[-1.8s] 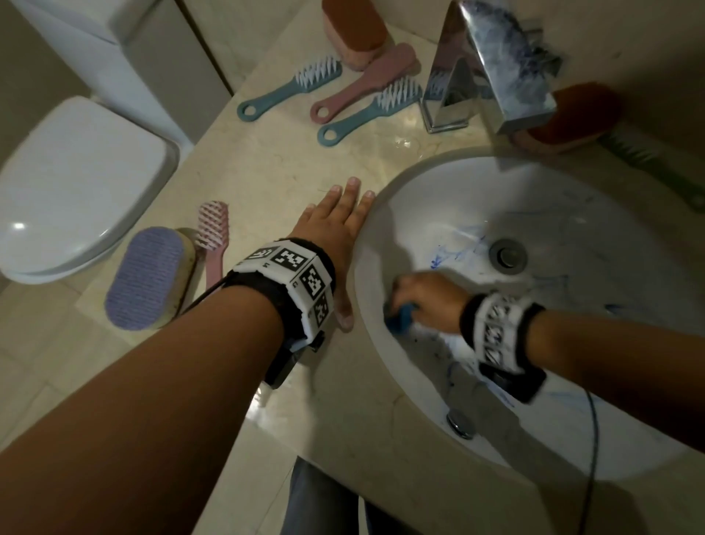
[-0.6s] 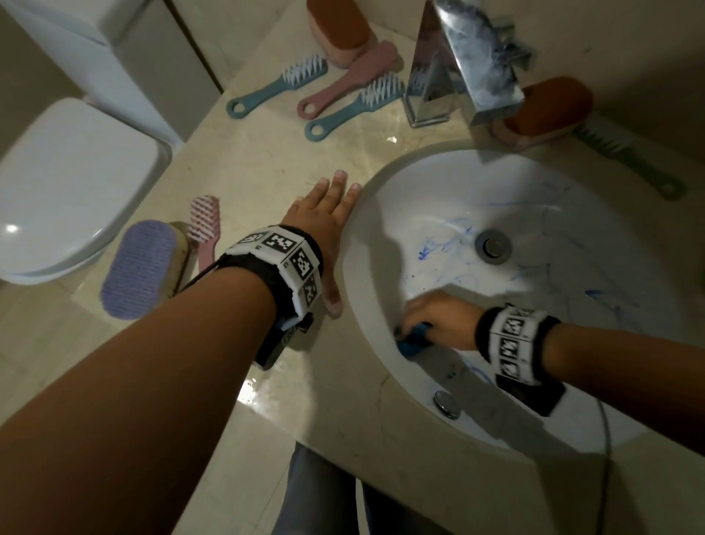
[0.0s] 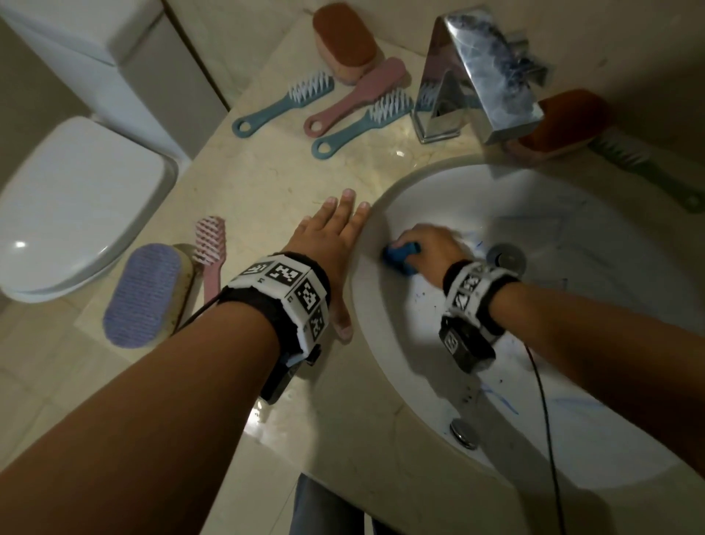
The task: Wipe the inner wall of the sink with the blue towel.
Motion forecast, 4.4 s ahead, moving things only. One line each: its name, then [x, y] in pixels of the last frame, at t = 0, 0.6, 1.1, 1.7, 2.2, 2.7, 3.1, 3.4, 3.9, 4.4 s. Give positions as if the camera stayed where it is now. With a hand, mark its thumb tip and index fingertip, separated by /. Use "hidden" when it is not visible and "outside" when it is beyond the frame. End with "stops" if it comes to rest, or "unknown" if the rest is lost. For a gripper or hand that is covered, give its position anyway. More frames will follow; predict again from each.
blue towel: [400, 257] [405, 252] [414, 234] [398, 252] [402, 332] [493, 322] [576, 339] [641, 332] [629, 327] [578, 342]
left hand: [343, 334]/[363, 198] [345, 333]/[363, 199] [345, 331]/[362, 198] [344, 333]/[362, 198] [342, 334]/[362, 198] [427, 307]/[434, 244] [511, 320]/[520, 302] [624, 344]/[567, 304] [605, 298]/[587, 284] [556, 262]/[567, 268]
right hand: [411, 255]/[397, 243] [412, 259]/[408, 245] [418, 237]/[418, 228] [406, 255]/[399, 246] [416, 324]/[393, 323] [505, 321]/[475, 306] [617, 312]/[631, 297] [632, 281]/[663, 269] [617, 229]/[644, 252] [647, 267]/outside

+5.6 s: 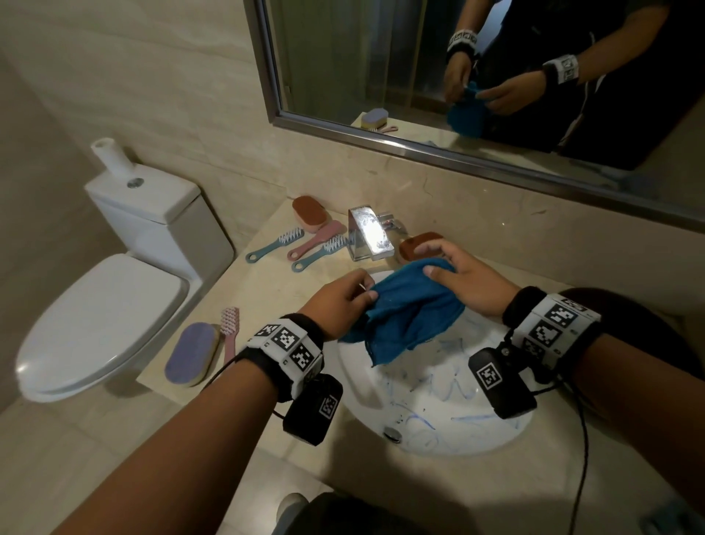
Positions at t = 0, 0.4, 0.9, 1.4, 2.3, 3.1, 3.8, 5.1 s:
blue towel: [408, 310] [396, 308] [401, 315] [403, 321] [393, 336] [370, 328] [356, 323] [367, 347]
left hand: [375, 290]/[372, 294] [365, 289]/[381, 299] [368, 320]/[369, 283] [355, 302]/[366, 282] [380, 306]/[385, 296] [361, 324]/[366, 309] [343, 317]/[350, 307] [316, 376]/[313, 300]
right hand: [422, 268]/[415, 252] [444, 278]/[436, 259] [438, 312]/[412, 287] [423, 296]/[422, 305] [391, 330]/[386, 311] [382, 322]/[375, 310] [368, 334]/[369, 319] [375, 349]/[368, 353]

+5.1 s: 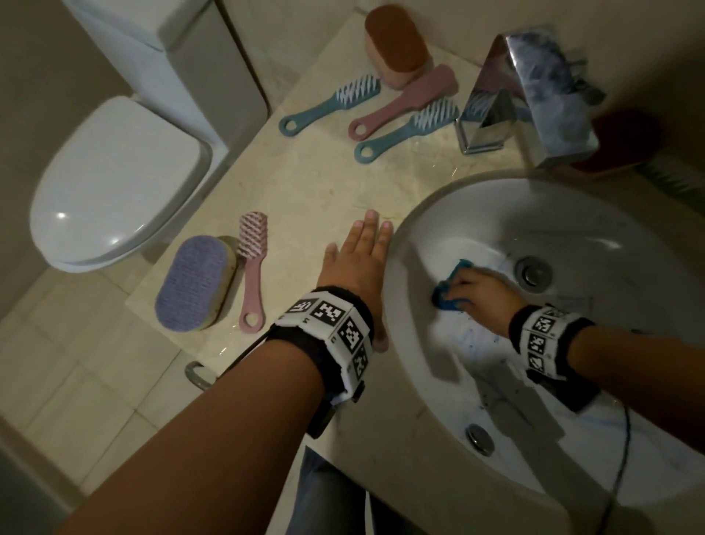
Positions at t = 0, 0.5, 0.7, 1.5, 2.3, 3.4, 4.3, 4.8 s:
blue towel: [448, 290] [474, 278] [422, 307] [429, 331] [452, 383] [425, 341] [487, 252] [498, 252]
right hand: [461, 297]/[448, 297] [482, 275]/[474, 261] [436, 311]/[430, 299] [444, 338]/[438, 330] [463, 388]/[444, 384] [433, 340]/[418, 330] [490, 258]/[482, 242] [504, 257]/[506, 242]

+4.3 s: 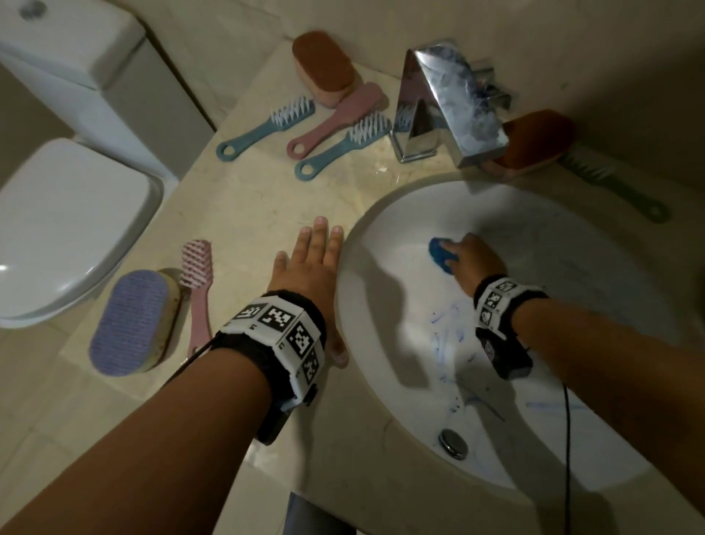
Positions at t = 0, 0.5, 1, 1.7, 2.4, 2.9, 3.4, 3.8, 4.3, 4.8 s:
blue towel: [442, 255] [453, 254] [447, 262] [453, 251] [393, 330] [404, 329] [446, 268] [411, 307] [409, 297] [406, 301]
right hand: [445, 260]/[436, 245] [459, 258]/[460, 243] [454, 265]/[452, 253] [456, 262]/[459, 247] [402, 326]/[386, 308] [412, 332]/[399, 314] [452, 272]/[444, 257] [415, 315]/[408, 305] [413, 301]/[405, 290] [414, 303]/[399, 289]

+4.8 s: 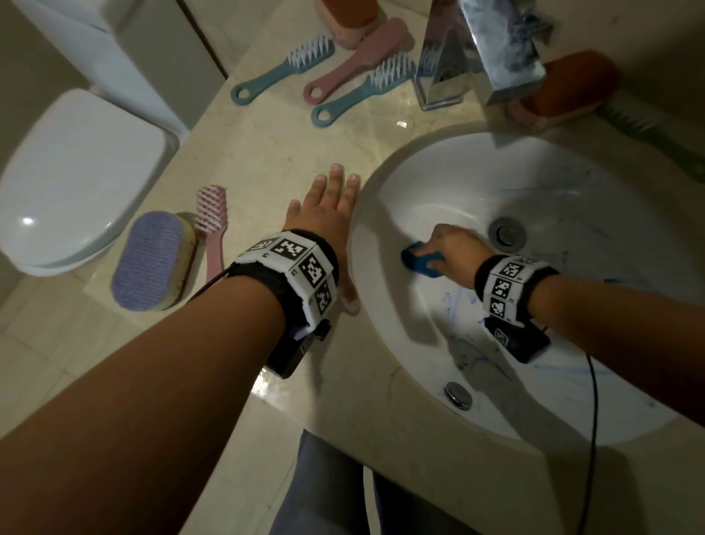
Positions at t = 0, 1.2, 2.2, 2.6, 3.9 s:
blue towel: [420, 260] [434, 324] [418, 340] [450, 243] [462, 240]
right hand: [428, 262]/[413, 249] [444, 325]/[422, 313] [429, 345]/[407, 338] [454, 243]/[447, 242] [458, 229]/[470, 234]

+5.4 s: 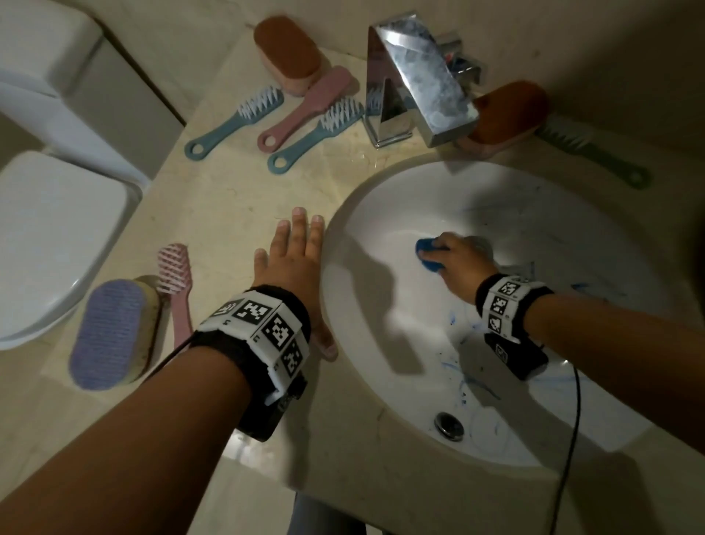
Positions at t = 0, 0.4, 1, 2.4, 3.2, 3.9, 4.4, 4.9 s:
blue towel: [428, 254] [409, 298] [421, 307] [432, 405] outside hidden hidden hidden
left hand: [330, 352]/[315, 215] [330, 352]/[314, 215] [330, 351]/[314, 215] [333, 350]/[313, 216] outside unknown
right hand: [437, 265]/[435, 257] [415, 306]/[399, 290] [433, 310]/[414, 304] [443, 400]/[421, 399] outside unknown

